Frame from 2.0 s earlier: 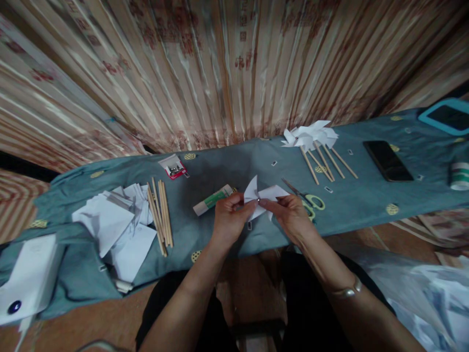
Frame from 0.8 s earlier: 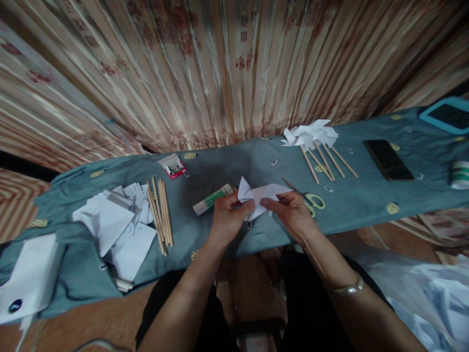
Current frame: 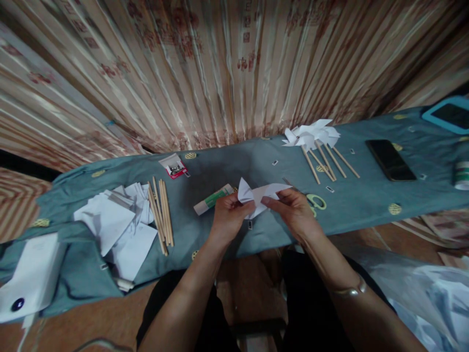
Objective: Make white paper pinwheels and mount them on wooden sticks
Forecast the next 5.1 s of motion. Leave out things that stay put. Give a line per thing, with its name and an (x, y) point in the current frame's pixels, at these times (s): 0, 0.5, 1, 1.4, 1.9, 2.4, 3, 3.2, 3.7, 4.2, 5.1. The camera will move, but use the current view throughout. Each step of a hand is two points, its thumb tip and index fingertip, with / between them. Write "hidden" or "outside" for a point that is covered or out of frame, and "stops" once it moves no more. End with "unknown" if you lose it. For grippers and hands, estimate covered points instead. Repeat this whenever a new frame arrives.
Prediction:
left hand: (259, 203)/(255, 201) (254, 198)/(252, 194) (259, 204)/(259, 200) (258, 203)/(260, 204) (261, 203)/(261, 207) (261, 204)/(261, 206) (261, 204)/(261, 208) (262, 204)/(262, 209) (263, 206)/(261, 207) (262, 205)/(260, 208) (257, 200)/(257, 199)
right hand: (261, 201)/(266, 198) (271, 200)/(268, 201) (265, 203)/(262, 201) (264, 202)/(264, 204) (266, 205)/(264, 205) (267, 205)/(264, 204) (267, 205)/(265, 206) (267, 205)/(265, 207) (267, 204)/(264, 204) (267, 205)/(265, 204) (278, 206)/(280, 211)

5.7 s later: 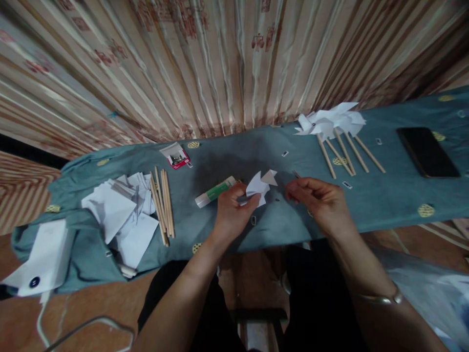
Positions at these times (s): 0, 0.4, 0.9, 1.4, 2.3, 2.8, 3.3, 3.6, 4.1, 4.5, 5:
left hand: (259, 195)/(259, 197) (263, 198)/(264, 201) (269, 198)/(268, 198) (272, 200)/(268, 198) (275, 199)/(268, 197) (269, 200)/(267, 198) (268, 199)/(266, 198) (272, 200)/(268, 198) (263, 195)/(261, 195) (255, 190)/(254, 189) (256, 188)/(253, 187)
right hand: (288, 186)/(288, 193) (279, 187)/(282, 194) (271, 192)/(279, 199) (269, 195)/(278, 197) (269, 193)/(276, 199) (270, 194)/(276, 200) (268, 194)/(276, 200) (270, 194)/(276, 200) (283, 184)/(286, 189) (285, 201)/(281, 198) (275, 202)/(273, 201)

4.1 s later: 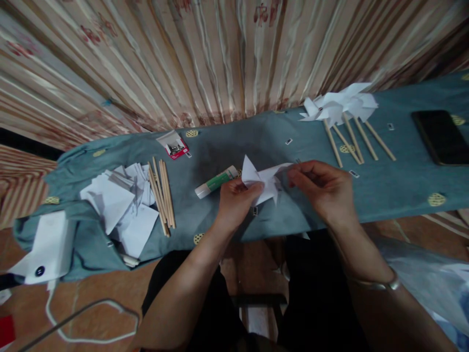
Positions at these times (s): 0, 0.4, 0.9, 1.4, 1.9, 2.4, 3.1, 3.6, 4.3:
white paper pinwheel: (264, 182) (255, 174) (254, 173) (262, 179) stops
left hand: (265, 184)/(263, 184) (256, 179)/(255, 177) (257, 176)/(255, 176) (268, 183)/(267, 182) (268, 185)/(268, 182) (267, 186)/(268, 187) stops
right hand: (286, 172)/(290, 177) (288, 190)/(283, 187) (277, 192)/(275, 191) (278, 189)/(275, 185) (274, 188)/(270, 184) (274, 189)/(271, 184) (274, 189)/(272, 186) stops

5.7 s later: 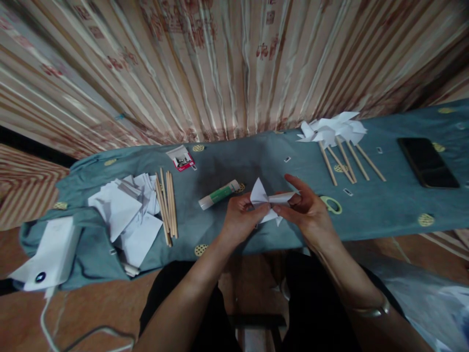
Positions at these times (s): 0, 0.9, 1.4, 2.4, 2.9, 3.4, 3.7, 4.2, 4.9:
left hand: (273, 206)/(271, 205) (266, 202)/(266, 203) (266, 201)/(265, 203) (264, 198)/(266, 202) (264, 199)/(265, 201) (265, 203)/(266, 202) (265, 203)/(267, 198) (267, 203)/(266, 198) (276, 205)/(270, 198)
right hand: (274, 207)/(283, 177) (269, 202)/(279, 181) (269, 199)/(276, 180) (268, 199)/(276, 184) (267, 199)/(276, 184) (268, 201)/(273, 186) (268, 201)/(273, 186) (268, 200)/(273, 188) (278, 200)/(276, 193)

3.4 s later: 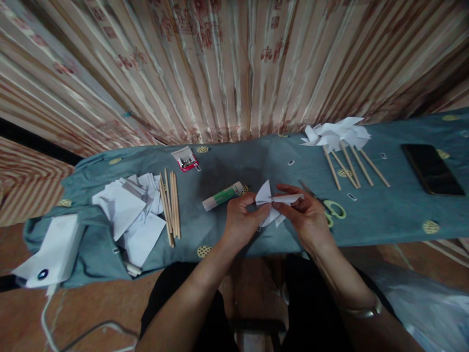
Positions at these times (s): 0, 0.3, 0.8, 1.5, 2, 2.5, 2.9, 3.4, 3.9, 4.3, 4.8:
white paper pinwheel: (272, 202) (270, 201) (270, 201) (275, 204) (273, 208) (265, 206) (264, 204) (279, 200) (281, 201) (280, 201) (277, 231)
wooden stick: hidden hidden hidden hidden hidden hidden hidden hidden (177, 205) (174, 195) (229, 218)
left hand: (269, 205)/(271, 204) (269, 205)/(271, 201) (272, 205)/(271, 200) (281, 207)/(275, 200) (281, 212)/(274, 204) (271, 209)/(266, 203) (266, 209)/(262, 197) (182, 190)/(179, 180) (176, 194)/(173, 183) (173, 195)/(175, 185) (241, 208)/(242, 205)
right hand: (273, 203)/(278, 189) (272, 203)/(277, 189) (273, 202)/(278, 191) (284, 202)/(281, 195) (276, 209)/(277, 197) (268, 206)/(271, 196) (266, 203)/(269, 194) (282, 200)/(284, 189) (282, 201)/(284, 191) (283, 202)/(285, 192) (281, 230)/(283, 215)

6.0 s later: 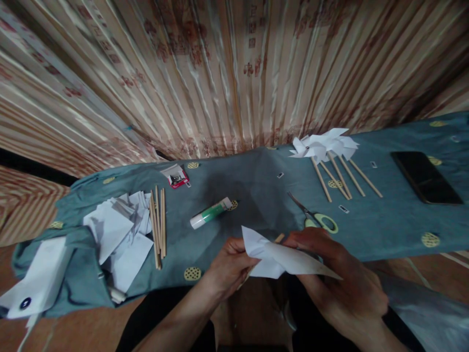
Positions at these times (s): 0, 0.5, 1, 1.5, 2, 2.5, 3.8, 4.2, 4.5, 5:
white paper pinwheel: (274, 256) (274, 259) (277, 260) (276, 240) (272, 243) (249, 261) (252, 269) stops
wooden stick: (254, 267) (255, 267) (254, 268) (252, 278) (251, 306) (252, 335) (259, 340) (259, 339) (258, 338) (254, 339)
left hand: (273, 262)/(264, 259) (271, 264)/(264, 258) (272, 263)/(266, 255) (273, 251)/(271, 261) (274, 267)/(270, 254) (258, 288)/(255, 274) (260, 290)/(257, 286) (260, 289)/(257, 287) (259, 288)/(257, 286) (257, 292)/(257, 286)
right hand: (292, 262)/(293, 237) (303, 266)/(283, 249) (301, 262)/(292, 243) (282, 238)/(284, 226) (275, 244)/(274, 228) (249, 267)/(251, 246) (256, 266)/(256, 259) unknown

